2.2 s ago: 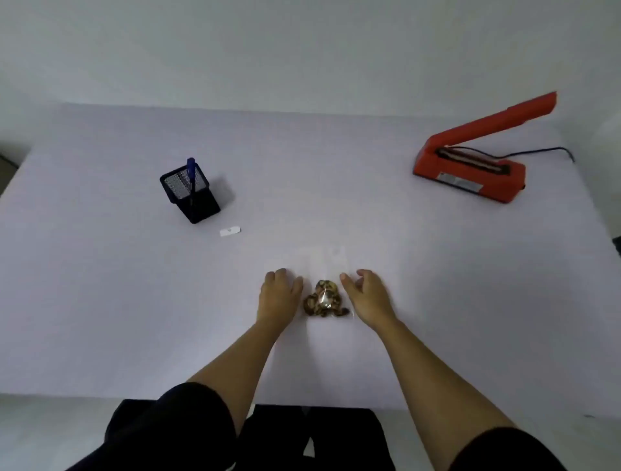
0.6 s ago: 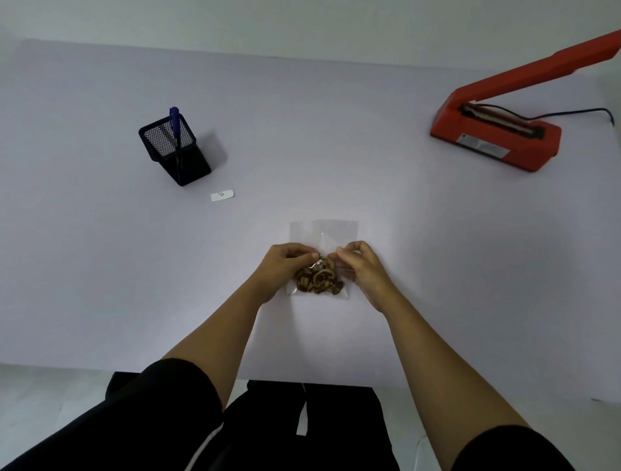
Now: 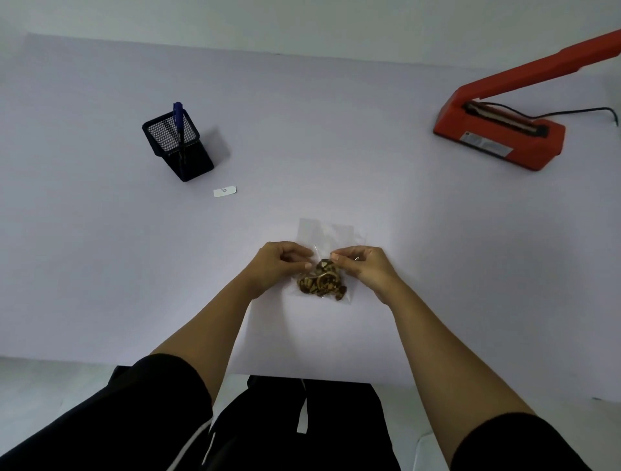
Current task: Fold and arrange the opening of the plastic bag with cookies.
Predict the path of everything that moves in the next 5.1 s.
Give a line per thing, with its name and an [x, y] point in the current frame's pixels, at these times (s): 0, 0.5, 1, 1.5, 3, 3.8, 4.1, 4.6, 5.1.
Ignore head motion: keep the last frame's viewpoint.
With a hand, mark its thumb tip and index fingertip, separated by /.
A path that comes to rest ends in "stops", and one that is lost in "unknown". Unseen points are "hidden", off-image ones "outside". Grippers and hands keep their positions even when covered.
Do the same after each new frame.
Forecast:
clear plastic bag of cookies: [325, 266] [324, 267] [324, 267] [323, 258] [325, 256] stops
left hand: [311, 268]/[313, 256] [315, 262]/[317, 261] [321, 255]/[321, 256] [319, 249]/[320, 251] [320, 244]/[321, 242] [313, 237]/[304, 225] [310, 240]/[298, 217] [316, 235]/[310, 237] [304, 235]/[305, 238]
right hand: [331, 257]/[332, 254] [330, 258]/[330, 254] [331, 259]/[332, 248] [340, 260]/[354, 251] [336, 253]/[332, 245] [341, 245]/[340, 238] [338, 241]/[335, 236] [330, 234]/[337, 235] [344, 234]/[346, 236]

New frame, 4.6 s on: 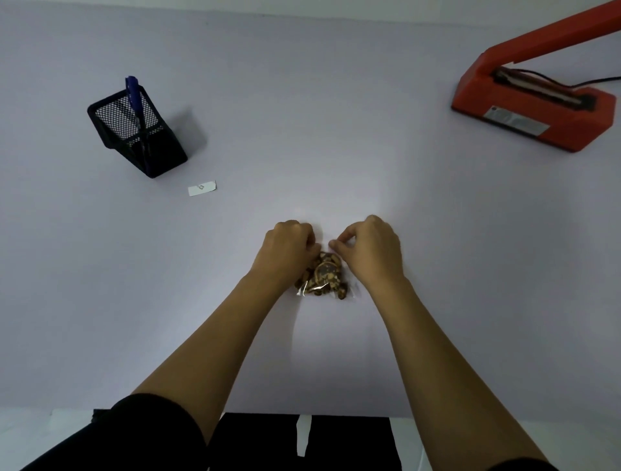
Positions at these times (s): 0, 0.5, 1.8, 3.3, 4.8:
clear plastic bag of cookies: [327, 261] [326, 261] [325, 265] [326, 263] [331, 274]
left hand: [314, 239]/[307, 241] [299, 239]/[301, 242] [318, 240]/[310, 244] [306, 249]/[316, 235] [312, 243]/[313, 202]
right hand: [331, 238]/[340, 237] [348, 238]/[350, 239] [333, 238]/[338, 236] [356, 237]/[340, 229] [354, 239]/[350, 201]

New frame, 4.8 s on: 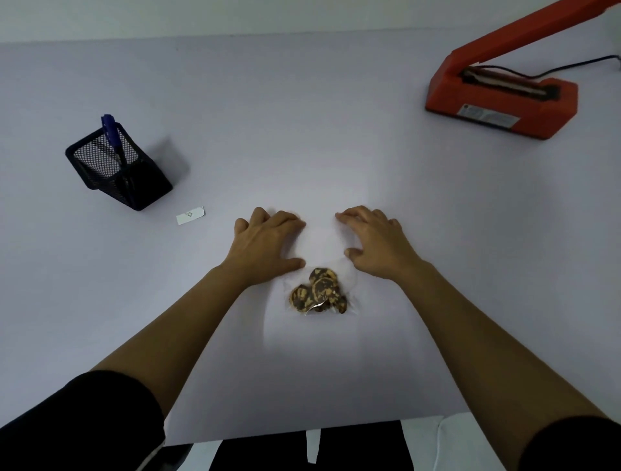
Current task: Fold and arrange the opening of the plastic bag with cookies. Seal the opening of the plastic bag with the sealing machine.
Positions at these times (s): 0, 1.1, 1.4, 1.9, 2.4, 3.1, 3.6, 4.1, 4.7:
clear plastic bag of cookies: [321, 274] [321, 274] [321, 274] [321, 274] [321, 274] [320, 273] [411, 233] [468, 218] [481, 209]
red heat sealing machine: [504, 94] [504, 94] [507, 98] [496, 164] [496, 170] stops
left hand: [306, 257]/[302, 216] [458, 117]/[426, 85] [466, 116]/[442, 87] [431, 178]/[427, 138] [376, 196]/[368, 159] [305, 250]/[293, 249] [405, 207]/[403, 217] [459, 186]/[460, 199] [470, 180]/[471, 193]
right hand: [347, 248]/[339, 211] [543, 141]/[585, 118] [533, 148]/[561, 118] [528, 220]/[559, 190] [470, 242]/[483, 234] [342, 242]/[346, 247] [455, 219]/[453, 217] [516, 209]/[516, 206] [533, 198]/[557, 209]

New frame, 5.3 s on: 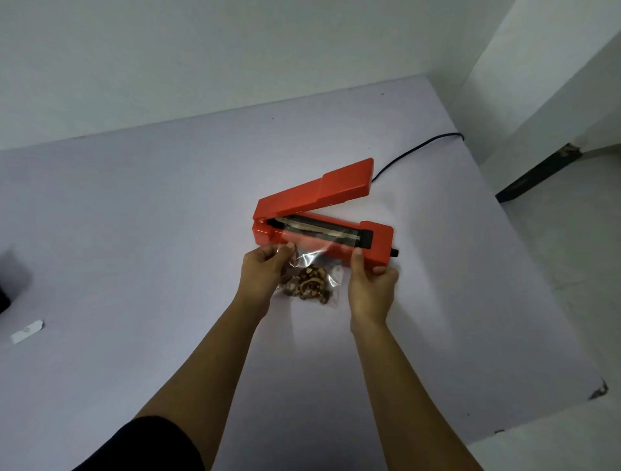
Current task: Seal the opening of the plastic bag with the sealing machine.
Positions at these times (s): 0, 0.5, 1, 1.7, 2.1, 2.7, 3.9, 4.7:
left hand: [289, 245]/[296, 254] [290, 242]/[297, 252] [289, 244]/[295, 253] [291, 247]/[296, 258] [291, 252]/[298, 263] [295, 258]/[298, 261] [297, 258]/[298, 262] [294, 248]/[299, 255]
right hand: [362, 250]/[373, 267] [340, 173]/[348, 130] [363, 213]/[374, 185] [360, 233]/[375, 197] [357, 231]/[372, 200] [358, 234]/[371, 201] [358, 232]/[368, 191] [348, 213]/[357, 159]

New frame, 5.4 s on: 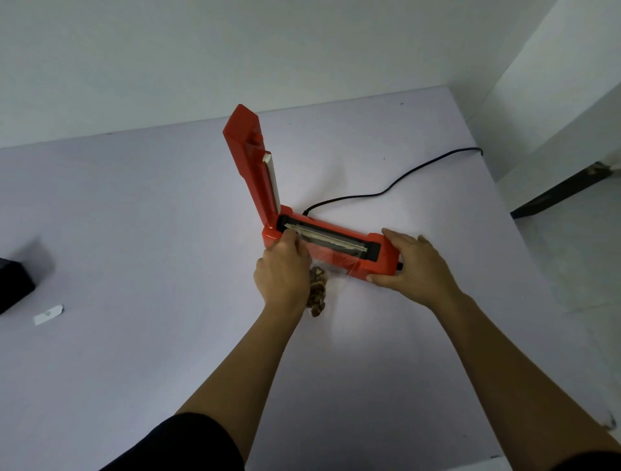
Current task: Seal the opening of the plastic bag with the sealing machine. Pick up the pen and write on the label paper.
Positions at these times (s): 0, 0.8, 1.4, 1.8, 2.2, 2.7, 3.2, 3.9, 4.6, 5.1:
clear plastic bag of cookies: [321, 273] [323, 273] [331, 274] [313, 274] [272, 306] [211, 353] [204, 357] [204, 356] [192, 374] [192, 374]
red heat sealing machine: [329, 245] [328, 243] [328, 242] [338, 234] stops
left hand: [295, 239]/[296, 244] [305, 236]/[296, 237] [316, 242]/[306, 243] [288, 239]/[279, 241] [233, 274]/[236, 280] [162, 331]/[171, 338] [159, 334]/[162, 340] [158, 335]/[154, 337] [110, 328]/[111, 323] outside
right hand: [366, 276]/[383, 225] [367, 279]/[384, 226] [368, 279]/[385, 226] [363, 281]/[395, 212] [288, 281]/[291, 274] [221, 317]/[222, 320] [216, 322]/[220, 326] [225, 320]/[233, 312] [216, 290]/[218, 288] [92, 284]/[96, 284]

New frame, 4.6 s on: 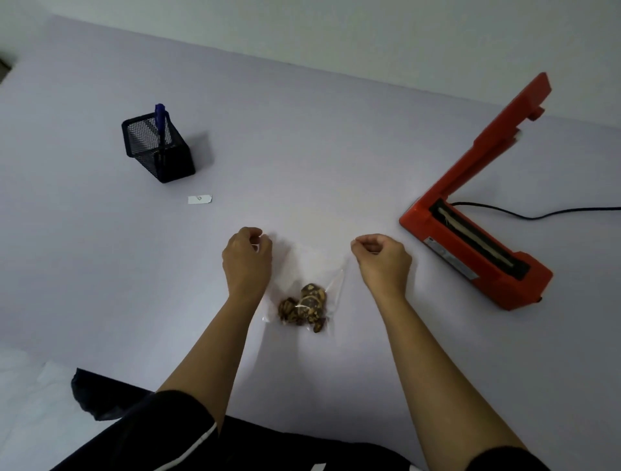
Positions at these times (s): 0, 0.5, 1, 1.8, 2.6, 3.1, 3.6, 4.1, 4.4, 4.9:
blue and black marker pen: [161, 134] [161, 134] [161, 134] [160, 86] [205, 105] [232, 104] [235, 166] [230, 173] stops
small blue pen cap: hidden hidden hidden [135, 116] [181, 137] [120, 214] [114, 230] stops
left hand: [257, 232]/[254, 229] [148, 189]/[157, 187] [120, 134]/[132, 146] [127, 118]/[133, 115] [170, 139]/[183, 157] [117, 213]/[121, 210] [117, 232]/[115, 224] [176, 208]/[180, 199] [189, 205]/[191, 194] [189, 200]/[191, 195]
right hand: [354, 240]/[354, 239] [260, 189]/[261, 190] [155, 111]/[172, 102] [161, 35]/[156, 42] [202, 94]/[189, 114] [214, 79]/[205, 110] [188, 152]/[196, 163] [189, 161]/[195, 178] stops

